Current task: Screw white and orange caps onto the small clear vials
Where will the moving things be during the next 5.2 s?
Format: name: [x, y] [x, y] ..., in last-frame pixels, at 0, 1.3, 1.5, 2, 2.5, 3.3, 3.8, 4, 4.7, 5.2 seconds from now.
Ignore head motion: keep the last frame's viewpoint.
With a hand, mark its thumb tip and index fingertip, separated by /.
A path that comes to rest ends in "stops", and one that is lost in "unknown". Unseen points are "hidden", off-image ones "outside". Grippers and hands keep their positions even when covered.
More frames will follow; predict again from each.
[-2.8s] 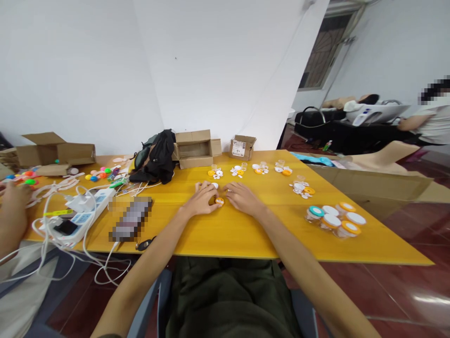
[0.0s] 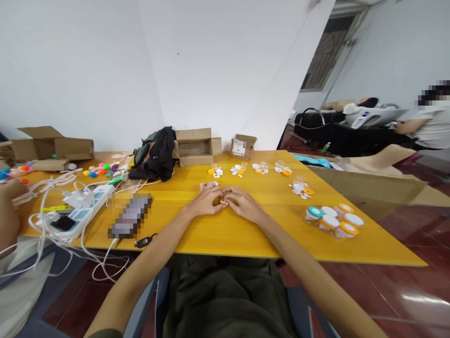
right hand: [225, 200]/[221, 204] [225, 200]/[224, 204] [225, 201]/[224, 204] [225, 201]/[223, 203] [226, 199]/[223, 202] [231, 193]/[224, 190] [231, 191]/[225, 190] [222, 198]/[221, 197] [220, 204]/[221, 200] [221, 206]/[221, 197]

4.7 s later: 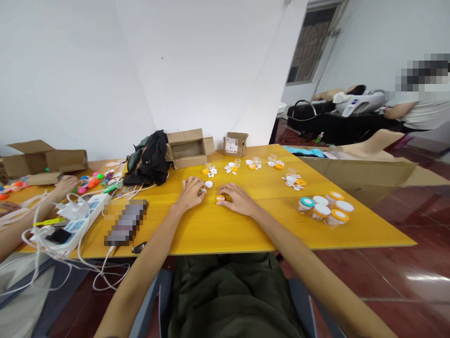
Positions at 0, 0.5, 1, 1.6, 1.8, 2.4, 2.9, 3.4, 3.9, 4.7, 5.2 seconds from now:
round white cap: [209, 184] [209, 185] [213, 187] [220, 196] [221, 197] [221, 197] [220, 197] [220, 197] [220, 197] [219, 195] [219, 190]
left hand: [203, 192]/[206, 191] [207, 190]/[211, 188] [212, 190]/[213, 192] [219, 200]/[222, 196] [220, 200]/[222, 197] [221, 201]/[222, 197] [221, 200]/[222, 197] [219, 200]/[221, 197] [219, 200]/[221, 197] [222, 199]/[220, 195] [222, 193]/[219, 186]
right hand: [216, 203]/[217, 199] [217, 205]/[217, 196] [218, 205]/[218, 195] [218, 206]/[218, 194] [219, 206]/[218, 194] [220, 205]/[219, 195] [220, 201]/[221, 196] [221, 201]/[221, 196] [222, 200]/[223, 193] [219, 198]/[221, 199] [220, 191]/[220, 189]

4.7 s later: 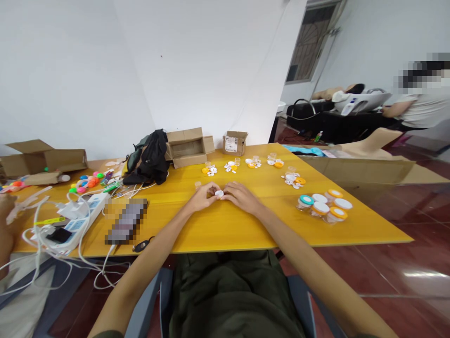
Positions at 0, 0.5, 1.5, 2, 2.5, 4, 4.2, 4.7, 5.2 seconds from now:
left hand: [222, 197]/[220, 194] [221, 192]/[219, 185] [222, 190]/[222, 186] [223, 193]/[225, 187] [224, 196]/[225, 186] [201, 192]/[205, 189] [203, 193]/[206, 192] [208, 188]/[209, 188] [203, 172]/[206, 180]
right hand: [219, 197]/[221, 198] [220, 190]/[220, 188] [221, 189]/[220, 187] [222, 184]/[221, 193] [221, 180]/[224, 199] [229, 188]/[224, 190] [230, 188]/[228, 189] stops

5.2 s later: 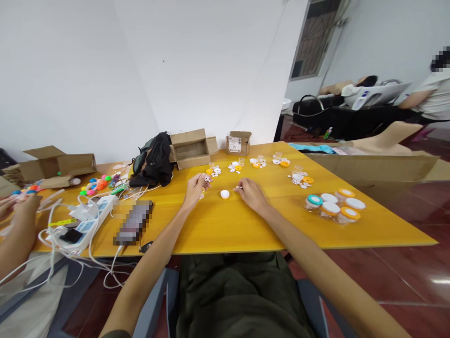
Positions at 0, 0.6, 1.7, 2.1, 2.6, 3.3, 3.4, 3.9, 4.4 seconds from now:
small white plastic fitting: [236, 189] [229, 188] [226, 191] [227, 190] [228, 190] [228, 191] [228, 191] [228, 192] [234, 183]
small white plastic insert: [207, 184] [221, 194] hidden hidden hidden hidden hidden hidden hidden
left hand: [207, 172]/[210, 180] [226, 187]/[221, 198] [232, 199]/[232, 197] [232, 199]/[232, 195] [230, 195]/[232, 195] [230, 195]/[225, 194] [230, 195]/[225, 195] [231, 195]/[224, 195] [211, 191]/[216, 190]
right hand: [235, 189]/[236, 189] [225, 189]/[228, 188] [223, 191]/[226, 191] [223, 192]/[228, 190] [224, 191]/[227, 190] [224, 192]/[227, 191] [224, 192]/[227, 191] [223, 193]/[228, 193] [230, 183]/[234, 184]

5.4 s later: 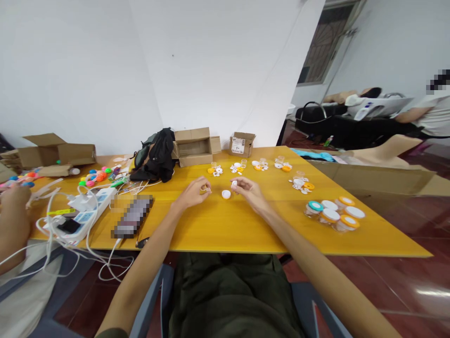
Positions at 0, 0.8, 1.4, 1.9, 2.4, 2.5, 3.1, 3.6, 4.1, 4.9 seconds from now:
small white plastic fitting: [234, 184] [226, 189] [228, 188] [227, 189] [227, 191] [228, 191] [226, 191] [225, 188] stops
left hand: [209, 193]/[210, 193] [226, 188]/[224, 188] [227, 190]/[229, 190] [230, 192]/[227, 190] [231, 192]/[225, 192] [231, 193]/[225, 193] [231, 192]/[224, 192] [229, 191]/[221, 188] [229, 191]/[225, 191] [227, 188]/[226, 187]
right hand: [230, 187]/[230, 183] [222, 195]/[227, 189] [224, 192]/[228, 189] [222, 193]/[229, 190] [222, 193]/[228, 192] [222, 193]/[228, 193] [223, 192]/[226, 193] [224, 190]/[225, 192] [225, 191]/[225, 194] [225, 189]/[224, 188]

